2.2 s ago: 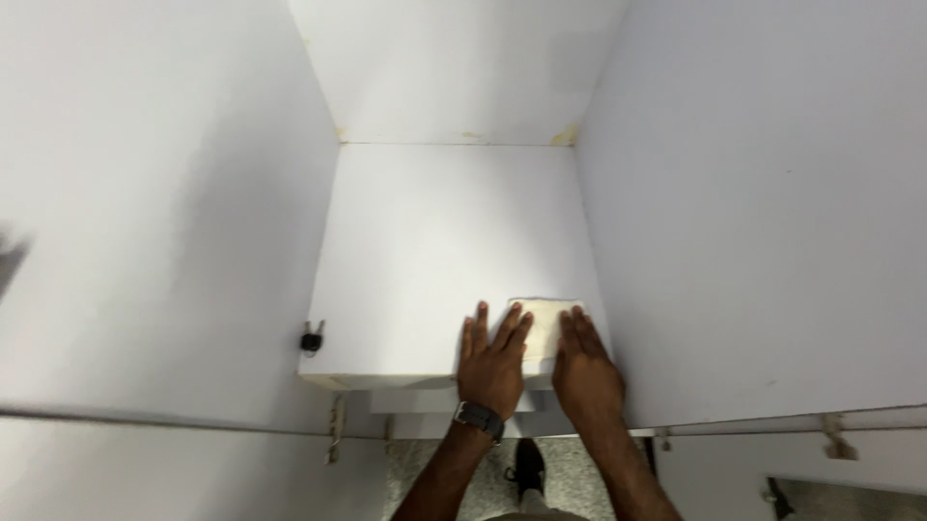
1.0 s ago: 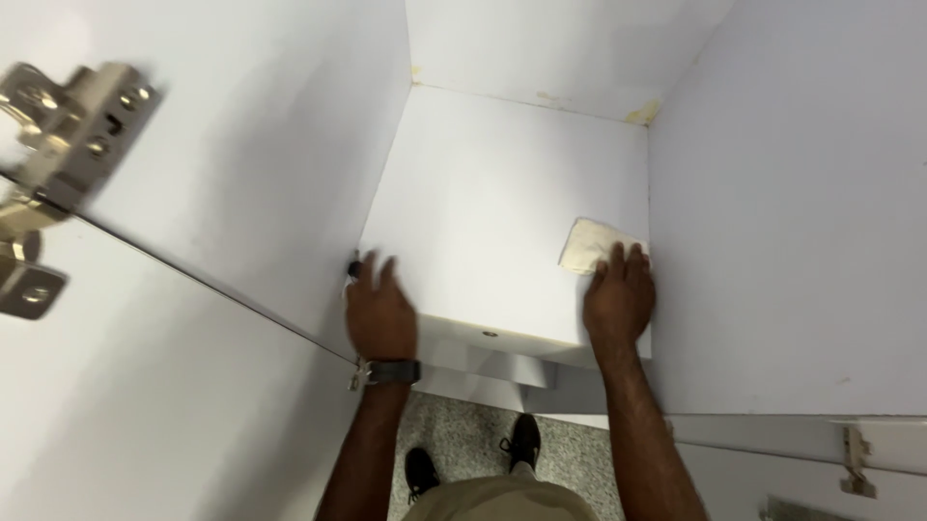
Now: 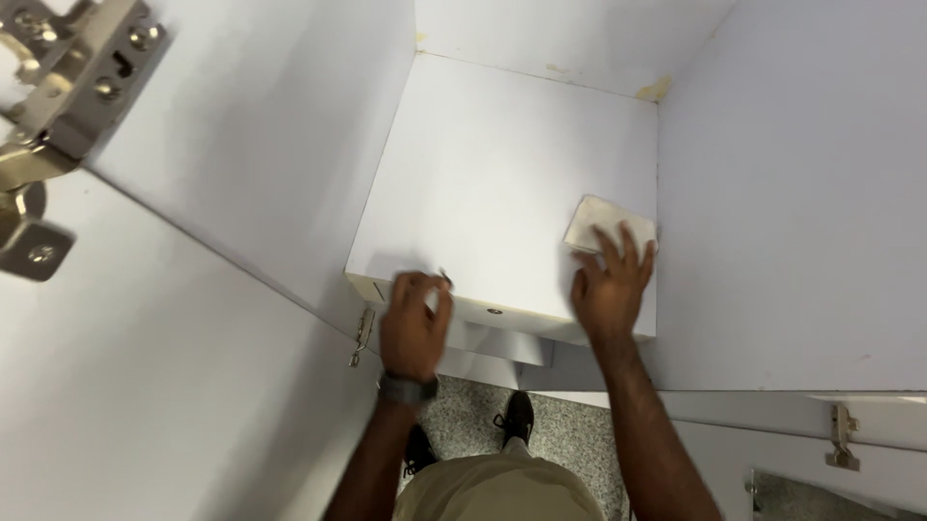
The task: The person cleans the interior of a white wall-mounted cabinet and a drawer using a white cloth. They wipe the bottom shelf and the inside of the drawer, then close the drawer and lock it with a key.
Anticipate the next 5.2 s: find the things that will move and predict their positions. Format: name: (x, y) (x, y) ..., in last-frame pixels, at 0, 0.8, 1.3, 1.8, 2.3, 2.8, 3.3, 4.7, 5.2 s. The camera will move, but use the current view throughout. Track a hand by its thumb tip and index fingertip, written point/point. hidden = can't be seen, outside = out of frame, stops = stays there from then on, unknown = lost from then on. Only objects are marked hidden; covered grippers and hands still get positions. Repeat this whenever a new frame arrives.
black-headed keys: (442, 281) (490, 334) (487, 335) (488, 339) (488, 334) stops
left hand: (447, 288)/(444, 285) (490, 341)/(488, 343) (486, 342)/(487, 342) (487, 340)/(485, 350) (484, 339)/(483, 341) (485, 338)/(487, 343) (486, 335)/(486, 333) (487, 332)/(483, 337) (360, 307)/(383, 318)
right hand: (585, 268)/(580, 255) (490, 355)/(490, 356) (489, 350)/(488, 352) (488, 351)/(485, 354) (487, 350)/(486, 351) (488, 350)/(490, 353) (486, 343)/(486, 340) (490, 348)/(496, 344) (600, 344)/(577, 357)

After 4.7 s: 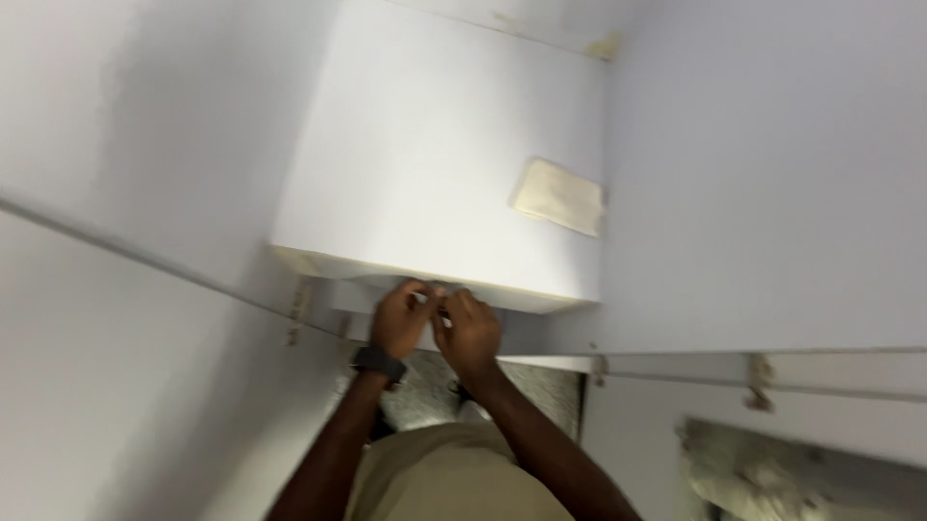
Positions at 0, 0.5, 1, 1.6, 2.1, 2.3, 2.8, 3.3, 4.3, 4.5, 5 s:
white drawer: (435, 285) (435, 285) (442, 281) (441, 282) (439, 285) (435, 298) (435, 314) (443, 320) (444, 378) (439, 390) (427, 442)
left hand: (440, 293)/(437, 298) (302, 275)/(331, 285) (302, 266)/(333, 276) (297, 263)/(334, 278) (294, 270)/(345, 273) (294, 284)/(330, 281) (372, 356)/(352, 342) (426, 363)/(396, 337) (406, 461)/(390, 428) (404, 490)/(386, 460) outside
right hand: (445, 310)/(450, 305) (555, 298)/(534, 312) (569, 301)/(533, 296) (560, 302)/(531, 294) (556, 305)/(527, 301) (557, 327)/(528, 319) (492, 375)/(497, 357) (470, 367)/(500, 354) (471, 483)/(495, 455) (465, 503)/(490, 475) outside

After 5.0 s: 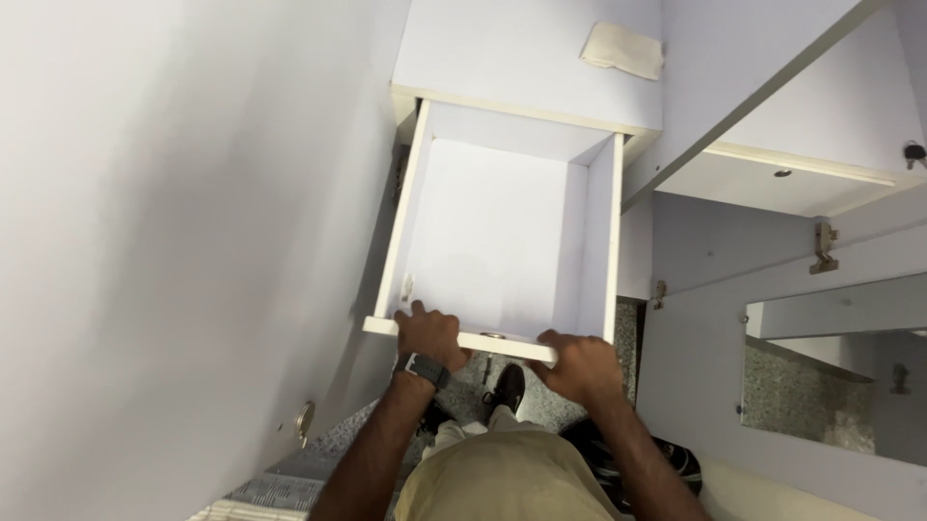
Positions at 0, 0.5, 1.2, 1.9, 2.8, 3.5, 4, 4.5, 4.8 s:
white cloth: (624, 51) (624, 51) (624, 51) (600, 50) (514, 176) (536, 181) (495, 168) (470, 164) (453, 171)
white drawer: (503, 234) (496, 241) (496, 254) (500, 222) stops
left hand: (470, 352)/(445, 341) (466, 361)/(439, 348) (447, 377)/(449, 346) (522, 155)/(512, 132) (499, 191)/(503, 175) (509, 206)/(497, 163) (496, 203)/(486, 161) (477, 180)/(463, 164) (473, 208)/(457, 180)
right hand: (526, 363)/(542, 343) (523, 370)/(539, 351) (547, 404)/(538, 360) (553, 78)/(594, 42) (498, 210)/(499, 175) (517, 190)/(532, 165) (487, 198)/(488, 172) (476, 176)/(476, 151) (454, 175)/(450, 148)

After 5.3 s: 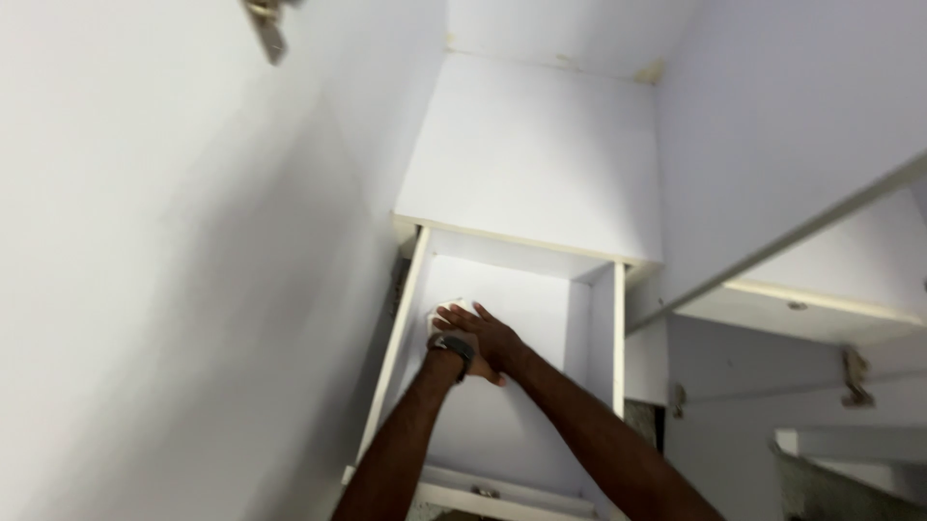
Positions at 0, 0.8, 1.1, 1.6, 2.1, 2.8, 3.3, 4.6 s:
white cloth: (452, 316) (503, 294) (506, 295) (505, 301) (503, 300) (504, 300) hidden (601, 391)
left hand: (497, 391)/(463, 318) (478, 321)/(485, 294) (491, 322)/(486, 298) (489, 329)/(486, 307) (487, 332)/(484, 303) (492, 340)/(487, 301) (526, 440)/(505, 412) (603, 407)/(600, 381)
right hand: (460, 352)/(433, 313) (501, 310)/(503, 280) (488, 324)/(499, 285) (486, 328)/(496, 290) (485, 331)/(493, 292) (486, 332)/(495, 295) (536, 457)/(529, 432) (622, 417)/(615, 393)

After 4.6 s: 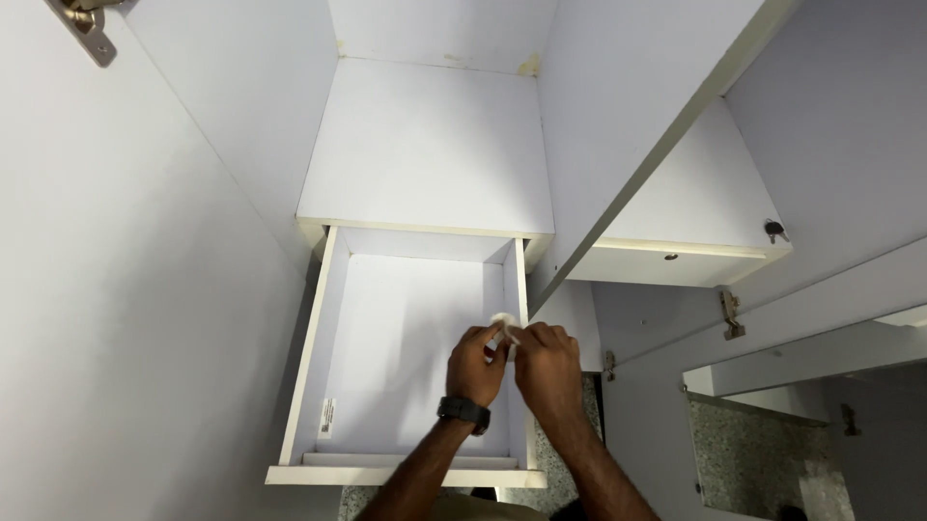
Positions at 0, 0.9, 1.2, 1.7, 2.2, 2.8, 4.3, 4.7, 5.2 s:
white cloth: (503, 331) (515, 253) (517, 234) (518, 258) (516, 312) (516, 415) (407, 412) (343, 317) (317, 231)
left hand: (507, 346)/(504, 323) (521, 262)/(511, 241) (519, 253)/(517, 241) (524, 268)/(523, 265) (520, 321)/(519, 326) (518, 431)/(514, 447) (400, 399)/(395, 396) (322, 305)/(319, 314) (321, 249)/(298, 229)
right hand: (522, 350)/(513, 330) (524, 265)/(528, 247) (521, 251)/(527, 224) (515, 277)/(531, 245) (514, 333)/(526, 299) (516, 454)/(527, 403) (422, 426)/(399, 381) (364, 325)/(342, 302) (343, 259)/(335, 239)

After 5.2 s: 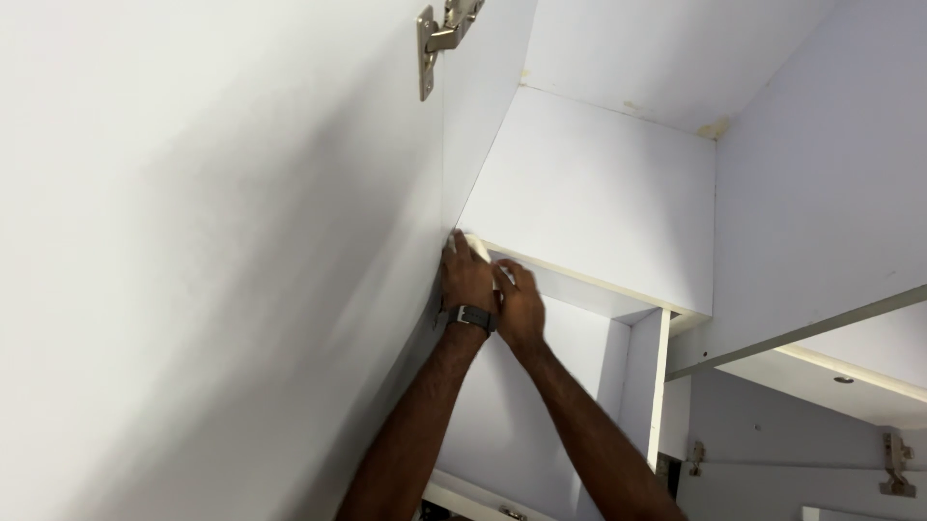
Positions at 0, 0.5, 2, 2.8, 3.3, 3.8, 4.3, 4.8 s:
white cloth: (479, 250) (466, 246) (424, 414) (432, 471) (430, 506) (441, 510) outside outside
left hand: (476, 268)/(462, 243) (476, 258)/(473, 260) (433, 433)/(421, 443) (416, 469)/(416, 451) (396, 498)/(393, 457) outside/(426, 495) outside/(468, 516) outside
right hand: (497, 285)/(495, 263) (479, 255)/(482, 248) (437, 435)/(440, 438) (443, 474)/(442, 473) (454, 511)/(453, 490) outside/(447, 498) outside outside

